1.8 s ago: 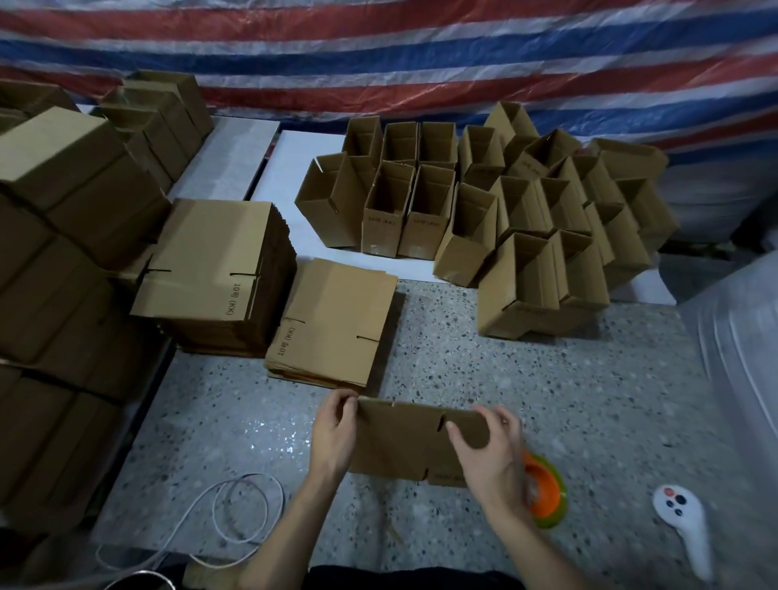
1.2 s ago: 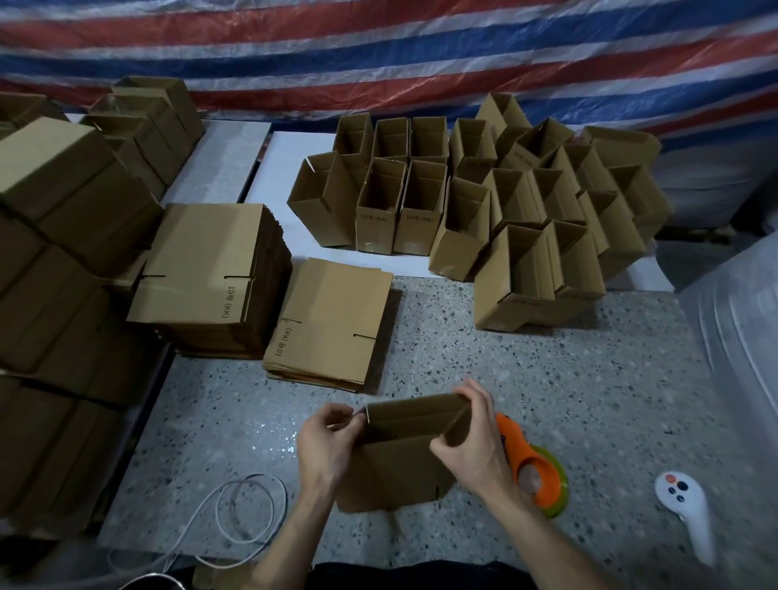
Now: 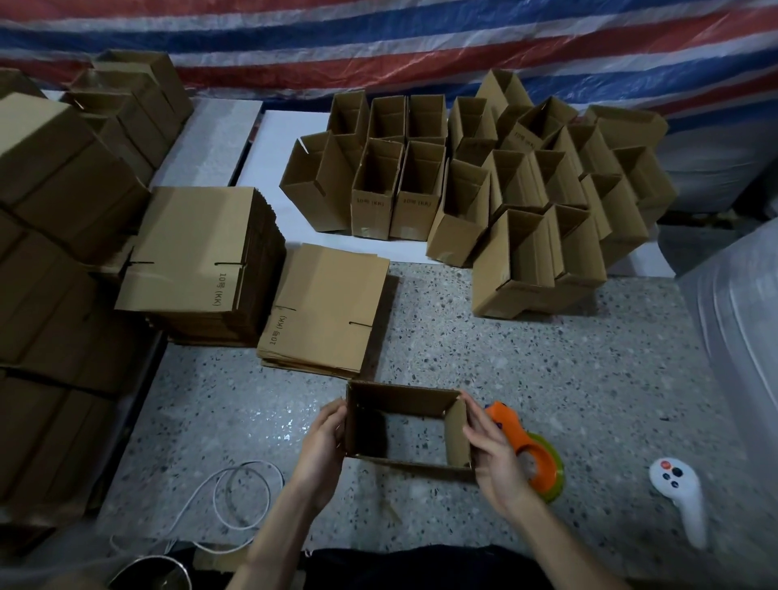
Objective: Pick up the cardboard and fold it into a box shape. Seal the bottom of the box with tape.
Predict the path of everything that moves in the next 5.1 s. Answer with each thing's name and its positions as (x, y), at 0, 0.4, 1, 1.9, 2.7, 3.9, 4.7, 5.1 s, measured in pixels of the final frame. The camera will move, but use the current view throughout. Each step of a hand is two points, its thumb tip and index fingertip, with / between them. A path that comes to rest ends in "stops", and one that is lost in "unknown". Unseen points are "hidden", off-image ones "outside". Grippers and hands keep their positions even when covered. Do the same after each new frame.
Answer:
orange and blue tape dispenser: (526, 451) (526, 451) (526, 451) (526, 451) (526, 451) (526, 451) (516, 446) (490, 399)
left hand: (345, 410)/(358, 406) (343, 417)/(354, 408) (359, 431)/(355, 429) (383, 437)/(364, 393) (387, 471)/(370, 414) (384, 446)/(381, 418) (397, 452)/(386, 405) (399, 451)/(388, 404)
right hand: (460, 428)/(457, 394) (442, 432)/(450, 399) (423, 426)/(463, 390) (437, 462)/(446, 417) (428, 430)/(459, 396) (438, 441)/(437, 413) (488, 468)/(502, 464) (510, 409)/(505, 415)

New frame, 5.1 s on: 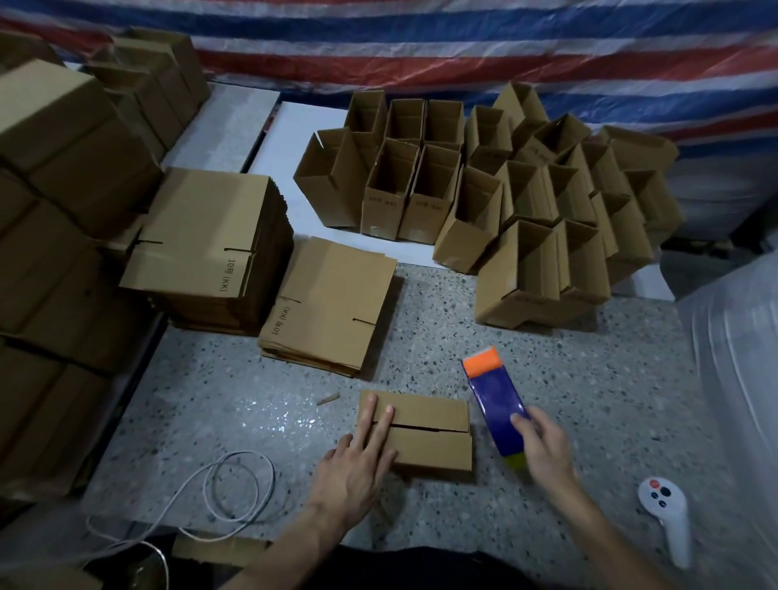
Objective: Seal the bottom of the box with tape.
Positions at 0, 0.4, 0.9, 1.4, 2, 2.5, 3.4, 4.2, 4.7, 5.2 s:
brown cardboard box: (416, 432) (415, 447) (403, 450) (401, 450) (401, 450) (402, 441) (418, 425) (436, 426) stops
orange and blue tape dispenser: (497, 404) (434, 417) (425, 419) (410, 421) (409, 424) (411, 430) (505, 427) (607, 447) (513, 435) (544, 434)
left hand: (397, 450)/(389, 402) (394, 447)/(394, 409) (374, 409)/(390, 403) (358, 421)/(367, 425) (338, 430)/(346, 438) (363, 430)/(351, 414) (392, 477)/(396, 395) (406, 420)/(398, 396) stops
right hand: (509, 416)/(504, 423) (443, 402)/(465, 424) (433, 406)/(447, 422) (411, 405)/(435, 422) (399, 404)/(431, 417) (402, 408)/(425, 417) (486, 410)/(520, 425) (591, 424)/(625, 447) (496, 415)/(529, 427) (532, 430)/(546, 441)

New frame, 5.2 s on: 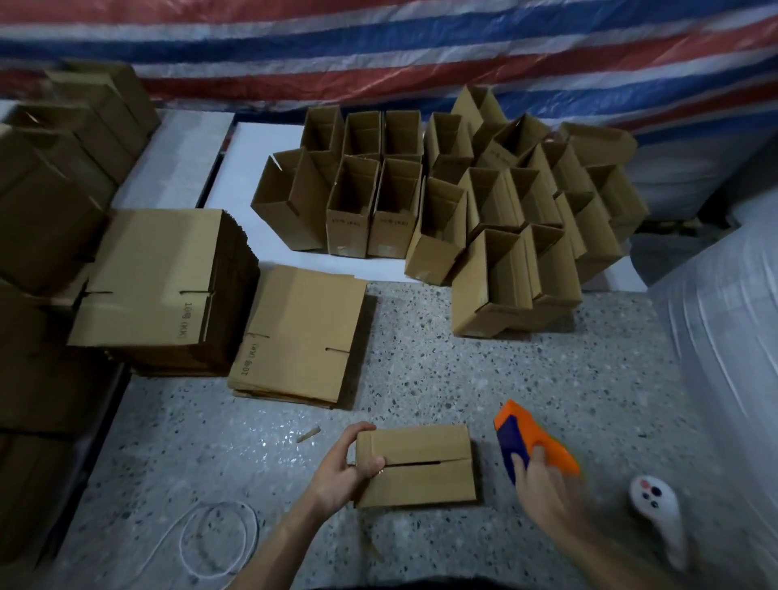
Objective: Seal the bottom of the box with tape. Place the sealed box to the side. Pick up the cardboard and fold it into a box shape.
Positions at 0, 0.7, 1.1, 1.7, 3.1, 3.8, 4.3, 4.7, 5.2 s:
brown cardboard box: (415, 465) (412, 466) (416, 447) (408, 374) (434, 284) stops
brown cardboard box: (299, 332) (299, 332) (299, 332) (299, 332) (300, 329) (295, 337) (382, 451) (392, 459) (391, 457)
orange and blue tape dispenser: (531, 446) (524, 470) stops
left hand: (386, 455)/(378, 428) (379, 444)/(381, 447) (388, 415)/(390, 441) (384, 427)/(376, 389) (341, 392)/(314, 343) (286, 363)/(278, 351) (323, 431)/(318, 426) (332, 436)/(326, 428) (330, 439)/(326, 452)
right hand: (517, 447)/(532, 455) (461, 412)/(475, 438) (471, 421)/(457, 411) (412, 433)/(424, 397) (432, 389)/(432, 380) (452, 404)/(448, 399) (428, 424)/(437, 403) (416, 442)/(448, 413) (421, 474)/(454, 399)

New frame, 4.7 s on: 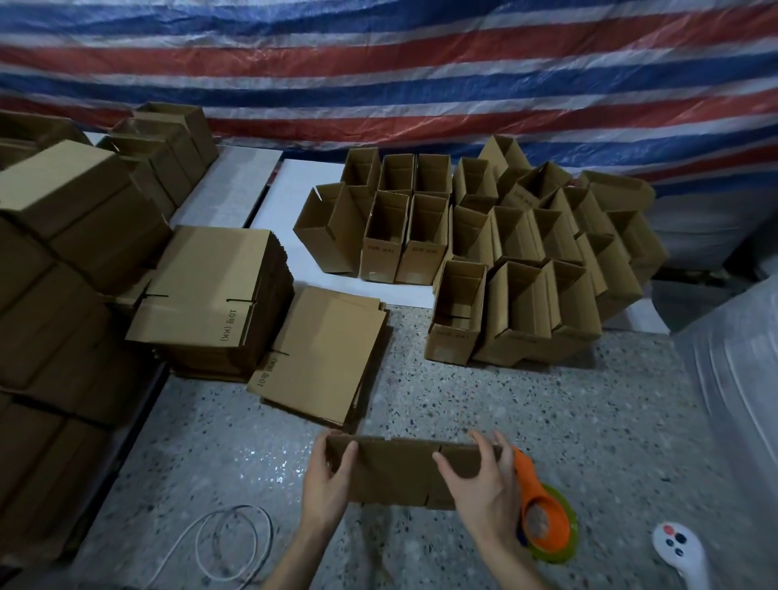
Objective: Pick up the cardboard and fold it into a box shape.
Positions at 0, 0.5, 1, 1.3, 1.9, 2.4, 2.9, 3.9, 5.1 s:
left hand: (354, 443)/(349, 435) (353, 445)/(348, 458) (351, 455)/(351, 433) (351, 456)/(354, 437) (357, 460)/(358, 441) (377, 464)/(356, 466) (385, 472)/(354, 462) (379, 466)/(342, 406) (379, 476)/(374, 440)
right hand: (435, 457)/(466, 432) (438, 488)/(473, 417) (461, 505)/(462, 420) (469, 460)/(460, 430) (434, 466)/(437, 435) (451, 469)/(441, 432) (437, 509)/(448, 440) (426, 472)/(469, 395) (472, 473)/(481, 444)

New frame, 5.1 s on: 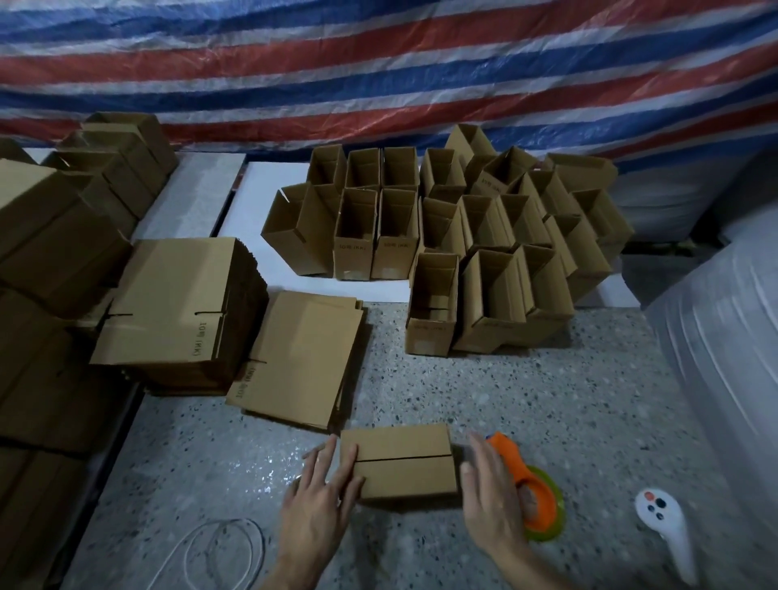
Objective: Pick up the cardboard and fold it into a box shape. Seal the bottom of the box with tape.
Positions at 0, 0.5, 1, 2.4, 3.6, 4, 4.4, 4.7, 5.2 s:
brown cardboard box: (399, 461) hidden hidden (393, 480) (398, 478) (411, 477) (405, 459) stops
orange and blue tape dispenser: (528, 487) hidden hidden (403, 448) (436, 451) (439, 454) (497, 447) (559, 448) (491, 444)

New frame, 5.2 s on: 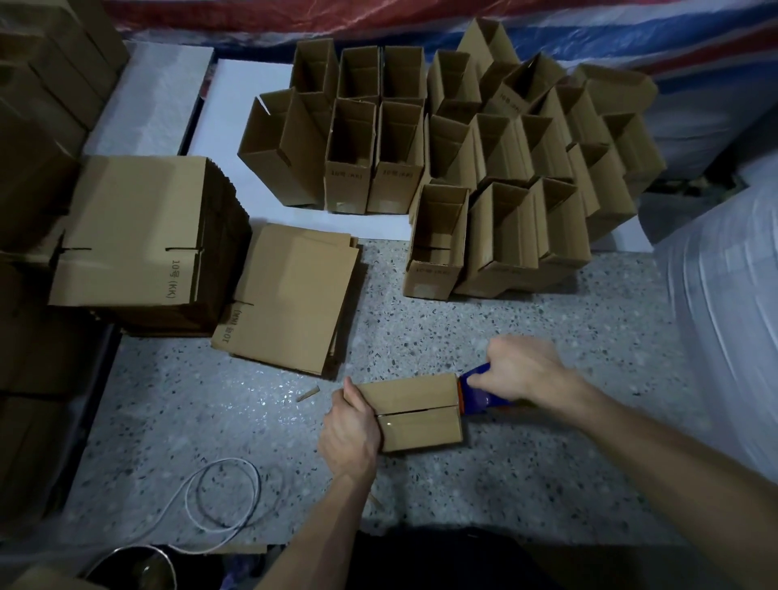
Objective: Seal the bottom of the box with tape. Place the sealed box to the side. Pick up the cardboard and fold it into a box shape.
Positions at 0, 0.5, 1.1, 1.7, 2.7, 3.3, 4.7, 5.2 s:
brown cardboard box: (410, 412) (406, 410) (397, 421) (363, 349) (388, 235) stops
flat brown cardboard box blank: (288, 297) (288, 297) (288, 297) (288, 297) (288, 297) (286, 292) (393, 398) (386, 394)
orange and blue tape dispenser: (486, 388) (502, 427) (510, 428) stops
left hand: (348, 377)/(348, 396) (341, 377)/(344, 393) (342, 390)/(386, 429) (396, 414)/(335, 377) (372, 244)/(350, 259) (322, 370)/(335, 321) (330, 379)/(330, 367) (335, 379)/(312, 368)
right hand: (469, 374)/(499, 371) (483, 442)/(497, 439) (431, 361)/(432, 380) (410, 363)/(406, 354) (395, 277)/(396, 287) (402, 298)/(389, 309) (426, 407)/(446, 367) (419, 389)/(458, 356)

